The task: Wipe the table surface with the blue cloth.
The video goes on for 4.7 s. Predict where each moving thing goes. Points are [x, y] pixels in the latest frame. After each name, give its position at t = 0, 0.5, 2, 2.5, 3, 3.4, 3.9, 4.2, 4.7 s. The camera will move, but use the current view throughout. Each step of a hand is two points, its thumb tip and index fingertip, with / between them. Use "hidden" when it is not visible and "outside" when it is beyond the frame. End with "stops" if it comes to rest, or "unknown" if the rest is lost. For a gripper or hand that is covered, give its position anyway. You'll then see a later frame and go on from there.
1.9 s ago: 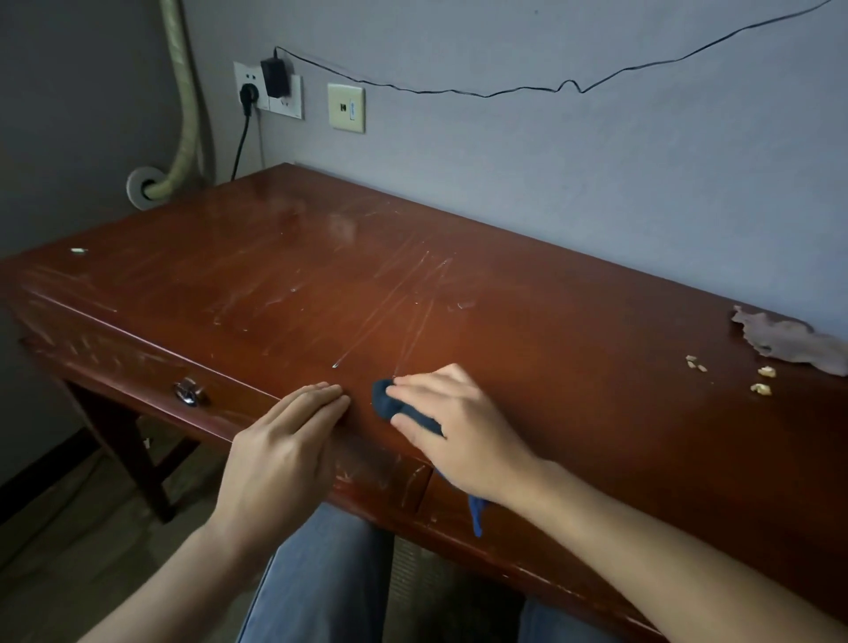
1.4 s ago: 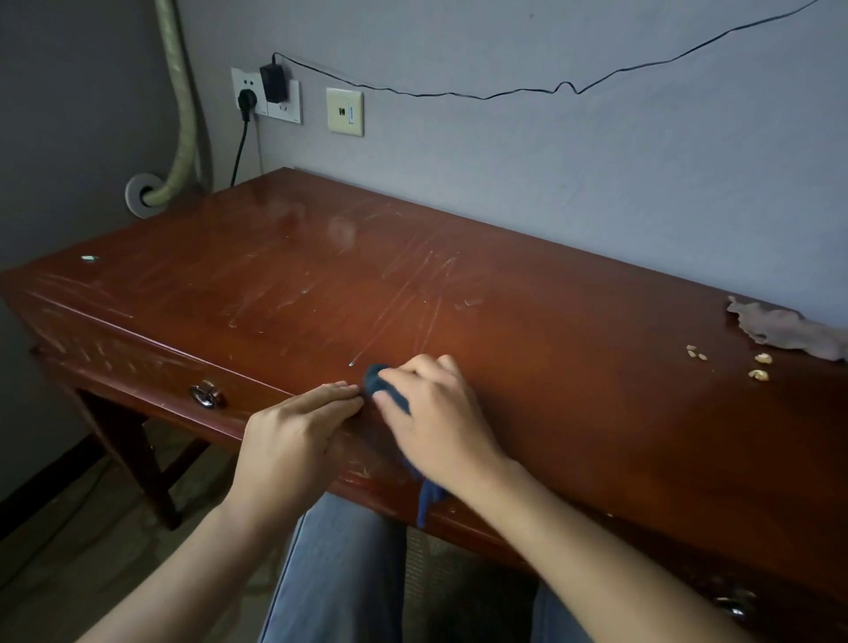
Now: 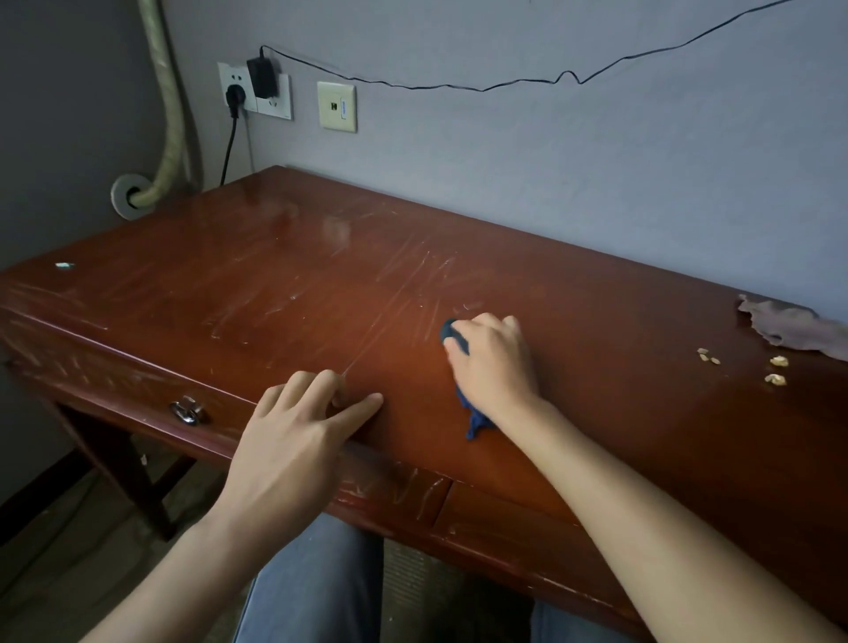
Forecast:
blue cloth: [457, 343] [450, 335] [496, 319] [509, 280] [498, 347] [514, 250] [497, 324] [506, 257] [479, 272]
left hand: [311, 441]/[365, 393] [313, 455]/[364, 397] [469, 407]/[469, 372] [494, 372]/[480, 328] [492, 369]/[467, 315] [498, 369]/[486, 316] [497, 369]/[470, 313] stops
right hand: [453, 332]/[456, 322] [447, 324]/[448, 323] [486, 315]/[483, 300] [508, 274]/[502, 265] [495, 353]/[481, 330] [506, 250]/[503, 243] [497, 328]/[482, 308] [504, 258]/[497, 250] [480, 274]/[468, 263]

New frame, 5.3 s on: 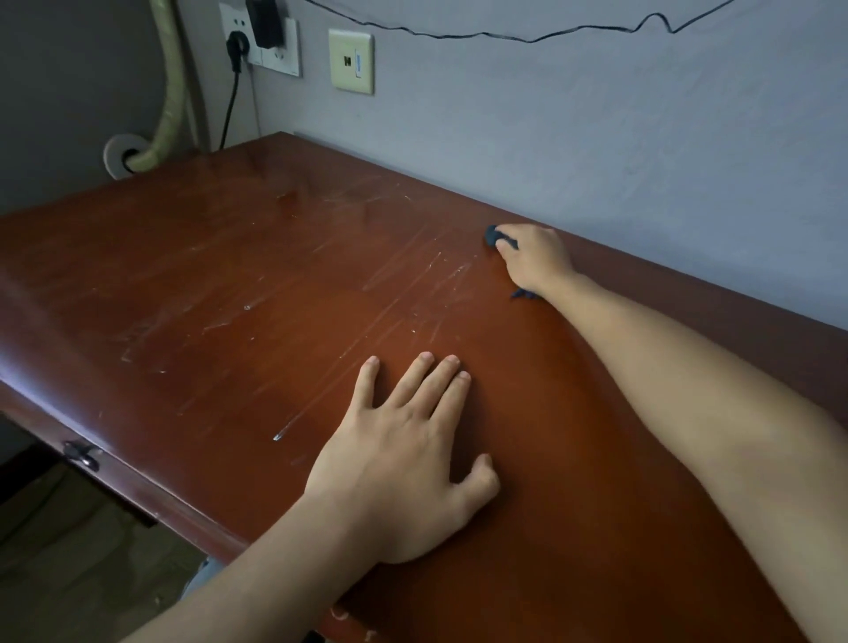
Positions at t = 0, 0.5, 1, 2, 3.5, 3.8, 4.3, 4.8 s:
blue cloth: [502, 239] [472, 412] [463, 255] [446, 285] [261, 463] [421, 331] [485, 391] [255, 518]
left hand: [501, 450]/[472, 351] [429, 457]/[417, 481] [425, 491]/[447, 408] [404, 501]/[417, 458] [192, 486]/[223, 460] [203, 510]/[248, 478] [311, 480]/[324, 393] [172, 475]/[191, 493]
right hand: [498, 236]/[496, 227] [467, 416]/[447, 378] [458, 253]/[457, 241] [445, 282]/[444, 266] [282, 468]/[260, 416] [424, 338]/[421, 315] [499, 404]/[489, 373] [222, 514]/[203, 475]

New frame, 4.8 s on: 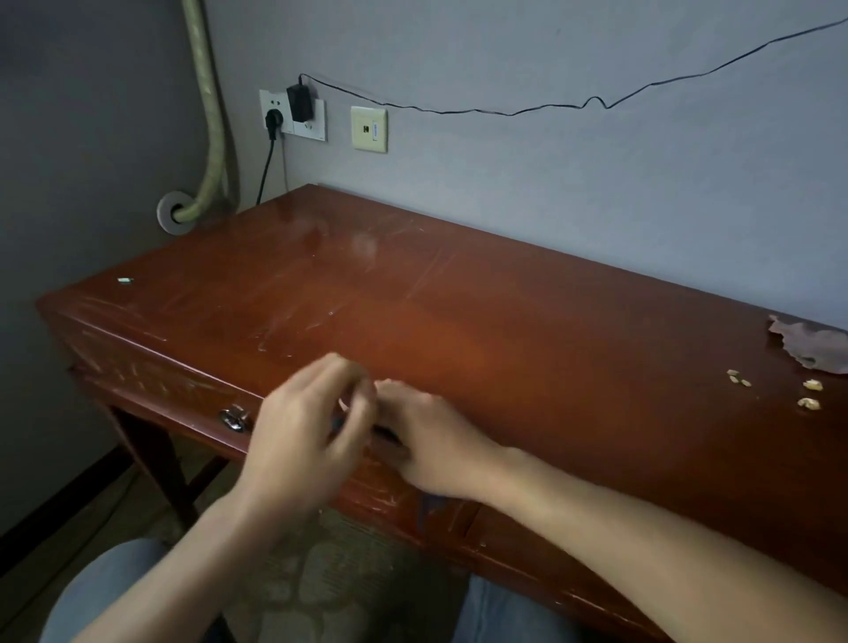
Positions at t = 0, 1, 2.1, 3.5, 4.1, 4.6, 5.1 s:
blue cloth: [382, 432] [354, 328] [435, 294] [394, 316] [431, 292] [447, 283] [423, 281]
left hand: [365, 381]/[369, 396] [275, 410]/[276, 373] [369, 391]/[371, 370] [405, 361]/[406, 350] [431, 353]/[417, 310] [452, 331]/[446, 294] [441, 320]/[443, 297]
right hand: [364, 429]/[343, 410] [353, 332]/[346, 313] [429, 296]/[426, 283] [387, 319]/[379, 302] [426, 295]/[417, 280] [442, 287]/[431, 273] [425, 282]/[412, 269]

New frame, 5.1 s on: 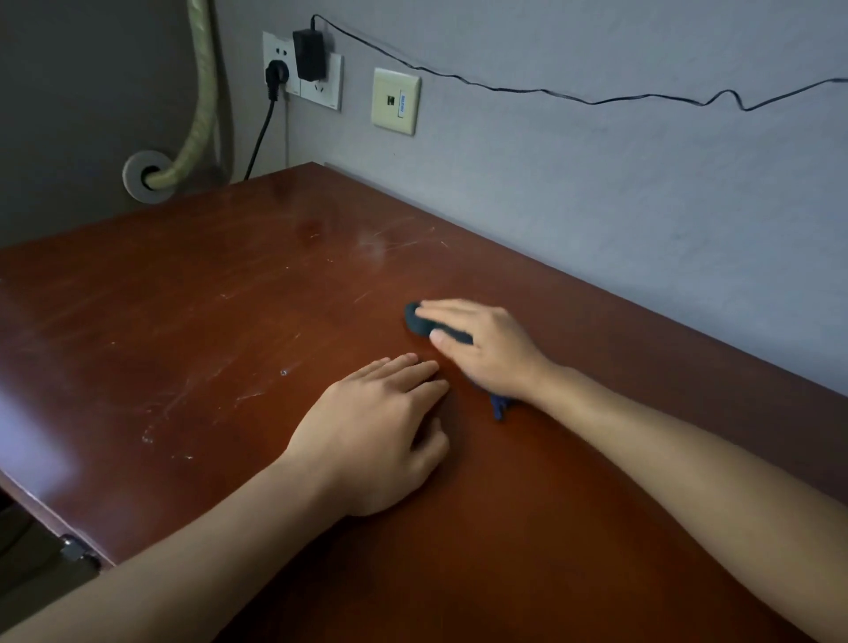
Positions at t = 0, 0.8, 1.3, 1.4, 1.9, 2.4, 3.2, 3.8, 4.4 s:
blue cloth: [435, 327] [491, 339] [491, 257] [469, 284] [490, 251] [498, 325] [439, 240] [425, 229] [441, 287]
left hand: [451, 418]/[460, 368] [472, 407]/[472, 343] [502, 391]/[490, 328] [497, 386]/[485, 326] [488, 374]/[484, 322] [487, 376]/[481, 324] [487, 376]/[481, 320] [489, 379]/[487, 317] [465, 365]/[454, 368]
right hand: [438, 330]/[422, 308] [494, 344]/[476, 317] [492, 257]/[486, 245] [472, 288]/[461, 270] [489, 250]/[486, 238] [497, 337]/[472, 311] [442, 246]/[427, 232] [420, 230]/[416, 220] [439, 295]/[428, 278]

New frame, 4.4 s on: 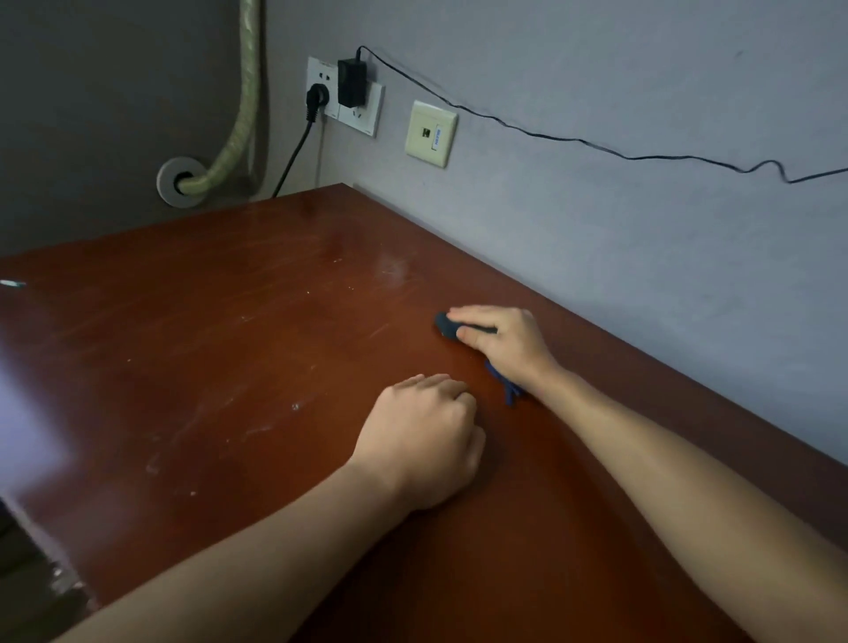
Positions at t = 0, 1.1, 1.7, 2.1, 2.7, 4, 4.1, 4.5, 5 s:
blue cloth: [461, 327] [414, 291] [400, 263] [391, 279] [399, 392] [350, 384] [288, 414] [353, 389] [247, 434]
left hand: [482, 422]/[469, 419] [443, 432]/[446, 390] [454, 431]/[447, 368] [435, 428]/[425, 423] [307, 562]/[332, 534] [40, 571]/[92, 462] [40, 568]/[91, 464] [44, 580]/[94, 462] [37, 583]/[95, 464]
right hand: [458, 336]/[448, 317] [410, 298]/[406, 283] [394, 261]/[392, 250] [387, 281]/[384, 269] [396, 395]/[383, 372] [343, 385]/[346, 354] [282, 419]/[283, 378] [348, 401]/[353, 373] [246, 442]/[241, 399]

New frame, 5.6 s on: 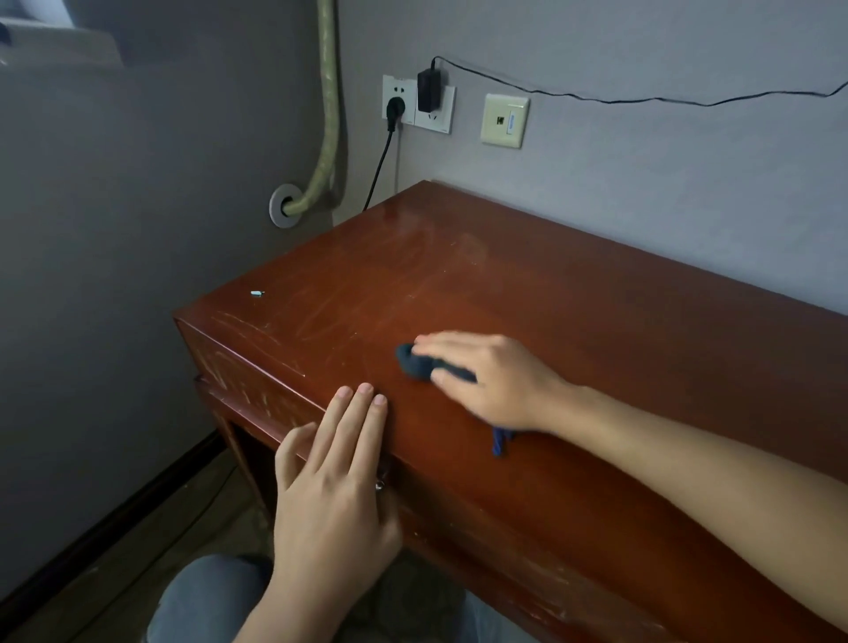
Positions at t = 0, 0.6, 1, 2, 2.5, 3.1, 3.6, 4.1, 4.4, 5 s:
blue cloth: [432, 366] [436, 340] [465, 317] [498, 241] [441, 322] [355, 310] [445, 272] [400, 411] [482, 297] [467, 263]
left hand: [381, 491]/[376, 401] [388, 472]/[380, 414] [439, 387]/[445, 343] [457, 366]/[459, 364] [446, 362]/[442, 385] [438, 367]/[430, 385] [356, 456]/[367, 411] [289, 365]/[315, 341] [387, 346]/[394, 312] [453, 286]/[430, 254]
right hand: [438, 372]/[418, 344] [440, 343]/[422, 321] [471, 332]/[453, 300] [502, 246]/[493, 233] [446, 331]/[428, 304] [367, 318]/[344, 291] [448, 275]/[435, 255] [426, 408]/[386, 389] [476, 308]/[472, 290] [467, 269]/[452, 254]

